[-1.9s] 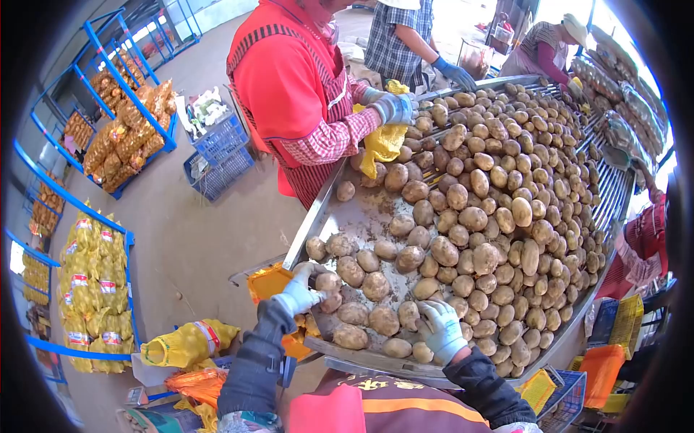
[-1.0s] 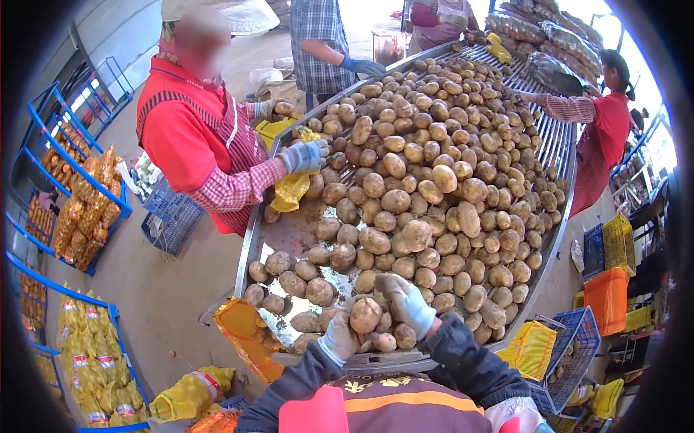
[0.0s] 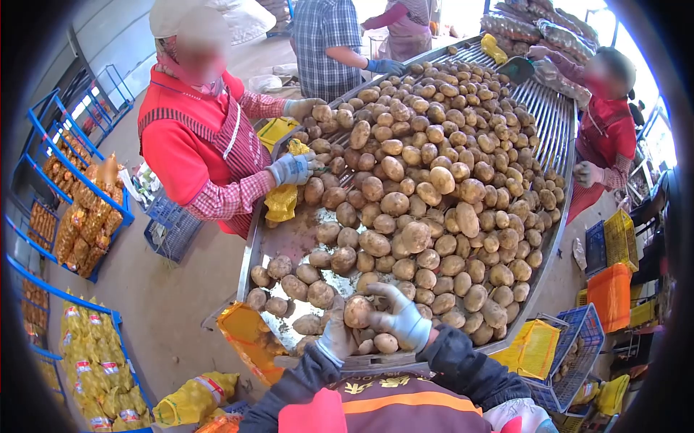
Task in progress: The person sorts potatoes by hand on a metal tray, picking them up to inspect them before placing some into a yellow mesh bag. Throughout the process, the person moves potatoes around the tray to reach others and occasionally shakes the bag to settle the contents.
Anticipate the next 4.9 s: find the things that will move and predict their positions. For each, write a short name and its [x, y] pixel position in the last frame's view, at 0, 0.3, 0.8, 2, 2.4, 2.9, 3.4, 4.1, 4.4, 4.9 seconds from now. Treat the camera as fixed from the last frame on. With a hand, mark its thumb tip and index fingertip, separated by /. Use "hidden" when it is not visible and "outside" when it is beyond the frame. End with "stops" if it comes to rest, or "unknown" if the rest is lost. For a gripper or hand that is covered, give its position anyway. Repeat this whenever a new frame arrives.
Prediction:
round pinkish-brown potato: [358, 312] [362, 314] [359, 313] [387, 323] [484, 327] [540, 356] hidden hidden hidden hidden
left hand: [335, 294]/[371, 300] [340, 297]/[374, 306] [334, 295]/[369, 305] [392, 338]/[385, 303] [423, 327]/[421, 309] [420, 332]/[420, 328] [418, 344]/[415, 336] [346, 362]/[344, 340] [299, 348]/[296, 333] [313, 275]/[301, 254]
right hand: [368, 315]/[367, 294] [374, 306]/[375, 295] [371, 315]/[372, 307] [399, 301]/[391, 294] [508, 310]/[481, 308] [559, 353]/[546, 344] [551, 350]/[548, 346] [377, 353]/[366, 323] [318, 344]/[306, 318] [354, 285]/[349, 258]

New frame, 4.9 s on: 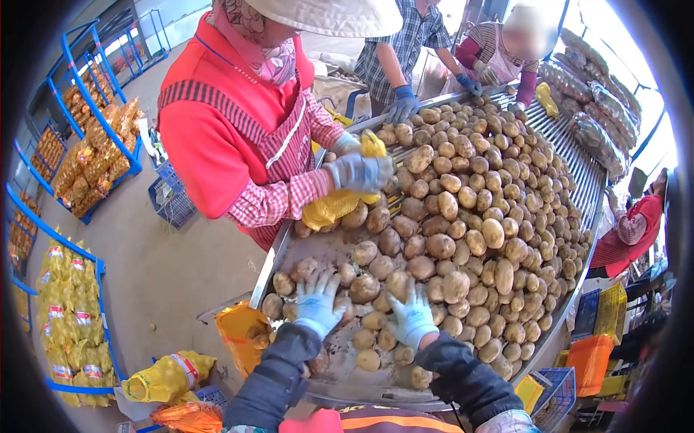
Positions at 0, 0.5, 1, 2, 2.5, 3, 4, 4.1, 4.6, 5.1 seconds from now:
round dirt-flecked potato: hidden hidden hidden hidden hidden [335, 355] [381, 366] [385, 368] [383, 361] [385, 359]
left hand: [345, 302]/[337, 276] [340, 334]/[339, 298] [261, 318]/[274, 302] [311, 373]/[308, 342] [312, 350]/[316, 321] [351, 372]/[330, 335] [358, 345]/[390, 345] [367, 342]/[402, 347] [361, 332]/[394, 343] [369, 339]/[394, 350]
right hand: [386, 319]/[388, 292] [368, 292]/[372, 266] [460, 310]/[437, 301] [368, 305]/[368, 286] [364, 370]/[355, 354] [345, 382]/[359, 335] [379, 367]/[372, 347] [386, 358]/[377, 343] [393, 345]/[382, 335] [394, 342]/[389, 334]

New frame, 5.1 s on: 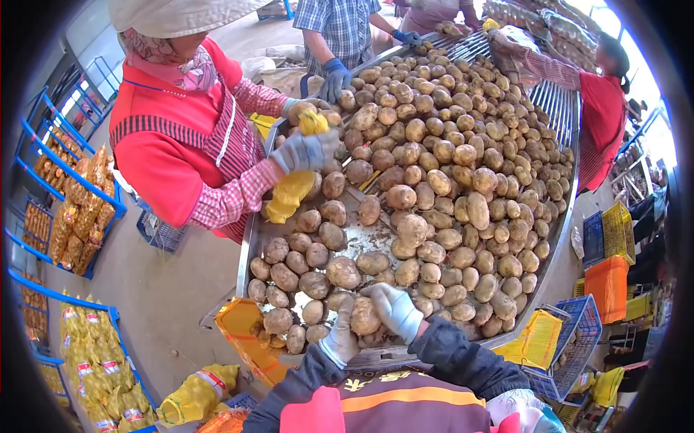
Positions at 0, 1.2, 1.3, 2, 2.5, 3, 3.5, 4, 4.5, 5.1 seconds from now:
round dirt-flecked potato: [364, 315] [362, 310] [353, 308] [349, 303] [350, 302] hidden hidden hidden hidden hidden
large oblong potato: hidden hidden hidden [476, 203] [424, 271] [384, 314] [382, 311] [383, 305] [373, 311] [376, 308]
left hand: [341, 297]/[373, 305] [354, 305]/[361, 299] [361, 310]/[350, 294] [355, 302]/[343, 290] [357, 300]/[344, 287] [360, 294]/[391, 295] [384, 310]/[384, 289] [395, 321]/[369, 276] [357, 291]/[365, 284] [362, 291]/[378, 288]
right hand: [367, 296]/[364, 290] [364, 331]/[366, 289] [377, 308]/[385, 271] [461, 208]/[483, 192] [413, 278]/[420, 257] [401, 284]/[386, 280] [404, 279]/[388, 279] [397, 283]/[375, 286] [385, 290]/[375, 289] [380, 290]/[377, 283]

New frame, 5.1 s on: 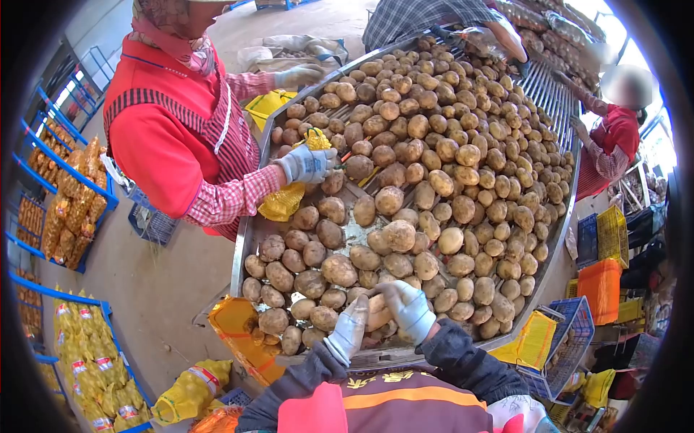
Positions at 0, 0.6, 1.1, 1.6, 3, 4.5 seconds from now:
large oblong potato: [377, 312] [371, 303] [368, 308] hidden [303, 286] hidden
left hand: [364, 295]/[379, 291] [352, 290]/[378, 298] [349, 292]/[380, 299] [316, 317]/[334, 289] [314, 291]/[289, 273] [313, 286]/[303, 266]
right hand: [382, 294]/[378, 285] [365, 316]/[371, 279] [371, 302]/[370, 275] [346, 323]/[333, 305] [328, 302]/[321, 265] [307, 306]/[305, 301]

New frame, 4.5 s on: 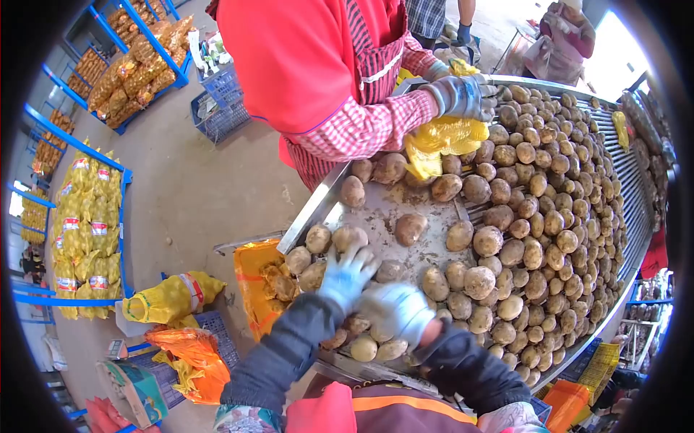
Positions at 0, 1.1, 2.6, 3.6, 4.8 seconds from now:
large lumpy brown potato: [478, 281] [478, 281] [478, 281] [486, 245] [491, 258]
left hand: [375, 286]/[375, 261] [333, 296]/[331, 264] [334, 319]/[333, 293] [346, 333]/[356, 314] [368, 313]/[370, 281]
right hand: [366, 311]/[365, 304] [362, 333]/[357, 289] [392, 233]/[405, 208] [480, 257]/[501, 234] [388, 351]/[399, 319]

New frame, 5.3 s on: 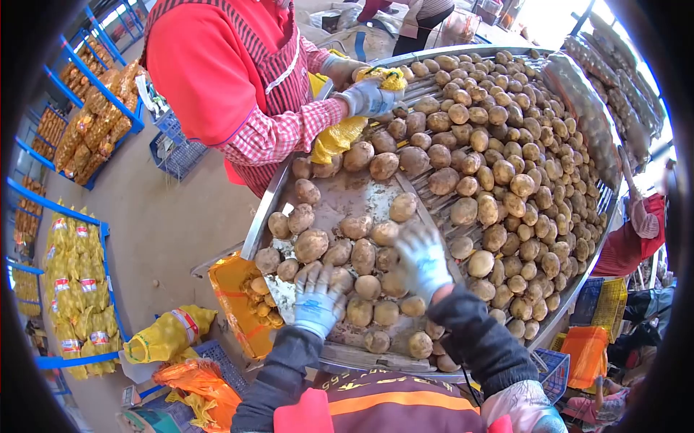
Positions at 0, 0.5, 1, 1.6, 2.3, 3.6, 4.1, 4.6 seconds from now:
smooth pale potato: [480, 263] [480, 263] [461, 276] [385, 312] [385, 323] [493, 371] hidden hidden
large lumpy brown potato: [412, 236] [411, 252] [398, 258] stops
left hand: [346, 303]/[341, 276] [336, 312]/[327, 283] [337, 306]/[326, 276] [397, 337]/[386, 290] [366, 303]/[395, 326] [389, 352]/[393, 343] [418, 365]/[420, 358] [400, 364]/[405, 354]
right hand: [397, 263]/[397, 241] [411, 273]/[431, 244] [457, 292]/[470, 261] [408, 298]/[384, 296] [401, 301]/[384, 297] [511, 364]/[498, 354] [529, 396]/[528, 395] [440, 357]/[460, 330]

